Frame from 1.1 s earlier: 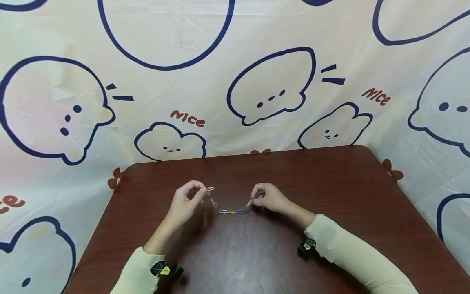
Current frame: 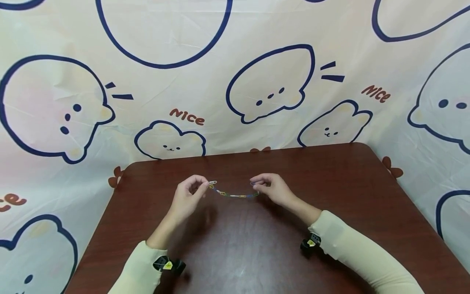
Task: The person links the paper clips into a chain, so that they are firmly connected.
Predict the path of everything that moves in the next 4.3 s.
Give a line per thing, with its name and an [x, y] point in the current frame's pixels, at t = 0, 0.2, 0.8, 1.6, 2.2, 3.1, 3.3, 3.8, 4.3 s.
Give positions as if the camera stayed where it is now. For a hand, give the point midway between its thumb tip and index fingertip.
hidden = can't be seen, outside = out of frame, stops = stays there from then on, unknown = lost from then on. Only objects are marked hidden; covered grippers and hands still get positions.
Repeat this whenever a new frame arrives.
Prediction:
colorful paper clip chain: [234, 196] [239, 205] [241, 203] [243, 187] [245, 190] [251, 209] [256, 214] [259, 207] [257, 201]
left hand: [204, 184] [207, 181] [216, 177] [229, 176] [230, 177] [233, 191] [238, 198] [244, 190] [243, 182]
right hand: [247, 185] [249, 184] [247, 175] [236, 172] [239, 174] [248, 191] [251, 197] [256, 188] [255, 179]

